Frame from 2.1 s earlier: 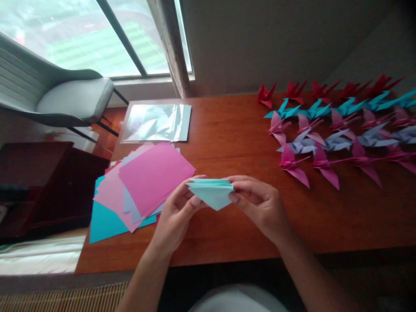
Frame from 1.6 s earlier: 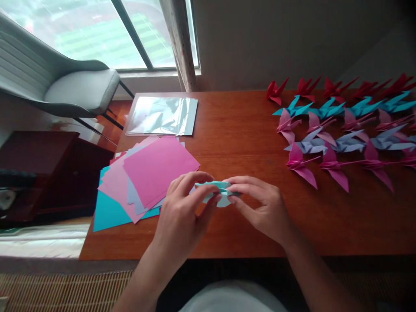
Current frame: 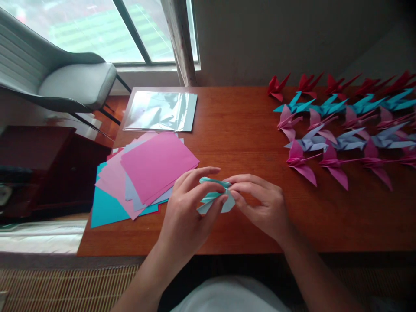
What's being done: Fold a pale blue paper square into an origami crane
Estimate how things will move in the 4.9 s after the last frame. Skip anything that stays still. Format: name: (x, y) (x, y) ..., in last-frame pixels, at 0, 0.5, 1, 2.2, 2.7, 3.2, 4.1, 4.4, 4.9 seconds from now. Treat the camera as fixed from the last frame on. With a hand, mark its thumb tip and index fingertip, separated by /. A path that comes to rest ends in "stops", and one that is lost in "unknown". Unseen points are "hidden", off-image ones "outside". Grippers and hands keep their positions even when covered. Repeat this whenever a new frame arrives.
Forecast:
pale blue folded origami paper: (218, 195) (222, 195) (234, 181) (238, 179) (237, 181) (238, 188) (240, 189) (235, 182) (229, 176)
left hand: (223, 194)/(225, 193) (224, 191)/(227, 191) (230, 210)/(199, 160) (233, 197)/(228, 186) (228, 189)/(227, 185) (239, 197)/(231, 198) (250, 198)/(249, 205) (241, 190)/(244, 197) (227, 180)/(235, 194)
right hand: (233, 194)/(228, 196) (235, 192)/(229, 195) (252, 176)/(248, 178) (231, 194)/(230, 190) (232, 192)/(231, 189) (237, 185)/(242, 194) (239, 169)/(240, 179) (235, 176)/(234, 177) (232, 178)/(232, 182)

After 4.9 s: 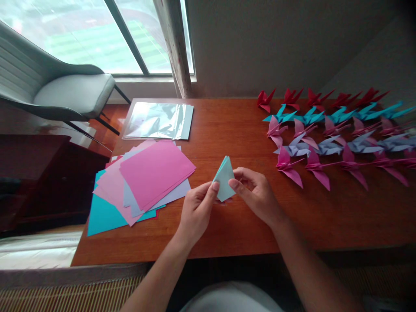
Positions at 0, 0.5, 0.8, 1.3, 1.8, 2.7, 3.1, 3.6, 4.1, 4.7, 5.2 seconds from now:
pale blue folded origami paper: (224, 180) (222, 176) (221, 171) (226, 173) (225, 173) (223, 175) (222, 178) (226, 185) (234, 193) (241, 188) (228, 178)
left hand: (222, 183)/(230, 197) (216, 181)/(224, 183) (219, 180)/(223, 177) (223, 185)/(227, 186) (224, 187)/(225, 185) (230, 191)/(225, 185) (225, 186)/(222, 184) (230, 191)/(226, 194) (239, 200)/(233, 206) (239, 203)/(240, 209) (233, 190)/(232, 193)
right hand: (226, 182)/(227, 186) (227, 176)/(228, 175) (230, 176)/(229, 170) (232, 177)/(233, 177) (223, 186)/(222, 180) (226, 183)/(221, 182) (225, 184)/(223, 183) (227, 183)/(228, 185) (236, 176)/(237, 181) (247, 168)/(246, 173) (236, 176)/(236, 168)

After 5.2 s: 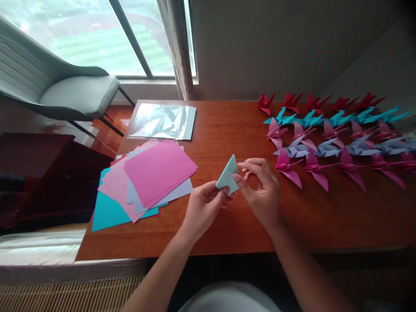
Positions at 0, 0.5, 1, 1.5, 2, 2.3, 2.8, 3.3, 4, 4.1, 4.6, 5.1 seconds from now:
pale blue folded origami paper: (229, 177) (227, 175) (214, 178) (217, 177) (221, 177) (227, 186) (232, 182) (226, 179) (228, 179) (228, 179) (220, 177) (213, 176)
left hand: (233, 189)/(232, 191) (232, 187)/(232, 188) (217, 181)/(221, 182) (216, 178)/(222, 184) (217, 178)/(217, 180) (221, 182)/(228, 182) (234, 205)/(241, 185) (232, 187)/(236, 189) (234, 188)/(238, 188) (233, 188)/(238, 188) (223, 183)/(229, 184) (209, 175)/(217, 179)
right hand: (237, 176)/(237, 167) (235, 179)/(236, 172) (228, 191)/(215, 192) (232, 183)/(228, 179) (223, 191)/(226, 186) (231, 188)/(231, 167) (236, 177)/(237, 175) (235, 178)/(235, 161) (236, 178)/(238, 167) (237, 177)/(238, 168) (229, 188)/(221, 187) (227, 193)/(212, 190)

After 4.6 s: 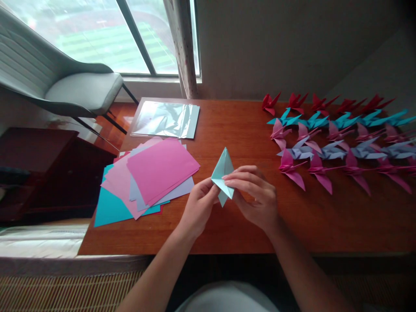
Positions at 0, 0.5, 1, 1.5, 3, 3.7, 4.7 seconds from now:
pale blue folded origami paper: (224, 177) (216, 175) (226, 180) (225, 177) (233, 190) stops
left hand: (227, 183)/(232, 184) (213, 174)/(220, 179) (224, 180)/(234, 187) (221, 179)/(215, 198) (222, 191)/(223, 182) (228, 201)/(233, 196) (228, 201)/(232, 198)
right hand: (232, 188)/(224, 187) (230, 193)/(215, 189) (230, 180)/(233, 184) (226, 185)/(230, 189) (245, 186)/(246, 190) (240, 195)/(232, 193) (239, 199)/(235, 199)

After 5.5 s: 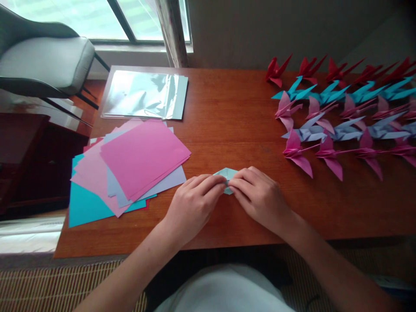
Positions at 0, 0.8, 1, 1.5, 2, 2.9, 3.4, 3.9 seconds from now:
left hand: (222, 192)/(227, 189) (225, 184)/(229, 186) (226, 184)/(229, 185) (225, 185)/(229, 185) (225, 186)/(227, 188) (224, 183)/(227, 187) stops

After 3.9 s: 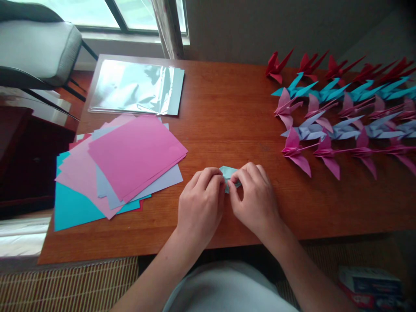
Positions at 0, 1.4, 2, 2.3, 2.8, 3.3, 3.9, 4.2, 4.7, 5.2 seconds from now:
pale blue folded origami paper: (228, 177) (230, 179) (228, 178) (230, 180) (229, 182) (227, 188) (222, 184) (225, 187) stops
left hand: (224, 183)/(225, 185) (213, 187)/(227, 181) (222, 185)/(226, 183) (222, 186)/(227, 182) (224, 187)/(226, 185) (219, 186)/(220, 187) (224, 221)/(228, 199) (215, 214)/(223, 203) (218, 211)/(223, 203) (218, 200)/(220, 201)
right hand: (233, 182)/(233, 185) (243, 184)/(233, 183) (232, 182)/(234, 183) (244, 181)/(233, 178) (238, 178)/(238, 178) (243, 193)/(232, 187) (231, 205)/(224, 194) (233, 205)/(223, 199) (230, 205)/(224, 203) (229, 201)/(225, 202)

